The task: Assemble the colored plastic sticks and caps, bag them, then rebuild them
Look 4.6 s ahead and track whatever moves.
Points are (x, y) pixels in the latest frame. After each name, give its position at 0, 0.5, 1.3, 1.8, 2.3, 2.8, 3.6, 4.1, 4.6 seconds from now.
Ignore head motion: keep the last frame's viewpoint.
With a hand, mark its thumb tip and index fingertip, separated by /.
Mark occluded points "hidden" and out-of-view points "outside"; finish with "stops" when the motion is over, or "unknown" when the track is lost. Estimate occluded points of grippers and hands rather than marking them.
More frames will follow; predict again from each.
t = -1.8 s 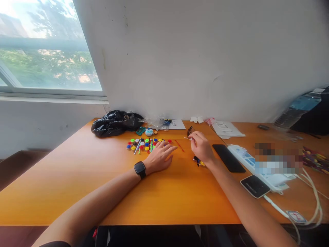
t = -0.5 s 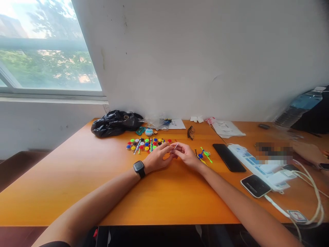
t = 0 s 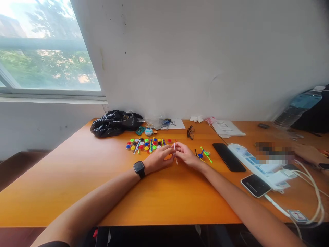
white plastic stick: (176, 154) (181, 144) (178, 148) (180, 148) stops
white plastic cap: (174, 156) hidden hidden (171, 144) stops
black plastic stick: (196, 153) (196, 153) (196, 153) (196, 153) (196, 153) (196, 159) (174, 152) (175, 158) (179, 142)
black plastic cap: (196, 158) (196, 158) (196, 158) (196, 158) (196, 158) (192, 158) (174, 150) (174, 154) (174, 154)
left hand: (173, 156)/(176, 154) (173, 159)/(172, 160) (172, 158)/(177, 153) (173, 157)/(174, 149) (173, 157)/(174, 147) (172, 157)/(174, 147) (174, 154)/(177, 147) (174, 156)/(172, 154) (174, 156)/(175, 155)
right hand: (172, 153)/(172, 149) (180, 149)/(178, 144) (177, 150)/(175, 146) (177, 152)/(176, 147) (194, 149)/(187, 148) (197, 157)/(192, 156) (174, 151)/(174, 152) (172, 154)/(172, 154) (178, 146)/(177, 143)

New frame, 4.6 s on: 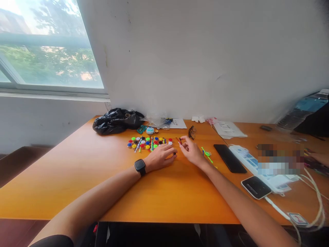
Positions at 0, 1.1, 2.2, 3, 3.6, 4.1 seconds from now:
black plastic stick: (180, 141) hidden hidden (181, 150) hidden hidden
blue plastic stick: (203, 154) (203, 154) hidden hidden (178, 148) (176, 153)
blue plastic cap: (203, 156) (203, 156) hidden hidden (181, 155) (174, 152)
right hand: (179, 146)/(178, 142) (179, 150)/(176, 148) (177, 149)/(176, 147) (199, 151)/(203, 154) (175, 144)/(178, 145) (174, 153)/(175, 150)

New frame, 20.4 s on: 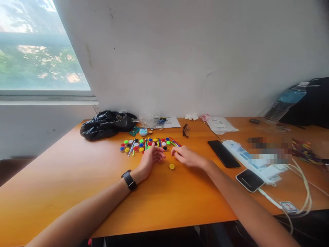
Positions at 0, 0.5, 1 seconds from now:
yellow plastic stick: (178, 146) (184, 139) (177, 142)
left hand: (157, 141)/(164, 152) (169, 154)/(168, 156) (170, 167)/(175, 164)
right hand: (174, 155)/(174, 156) (182, 140)/(184, 144) (176, 137)/(178, 138)

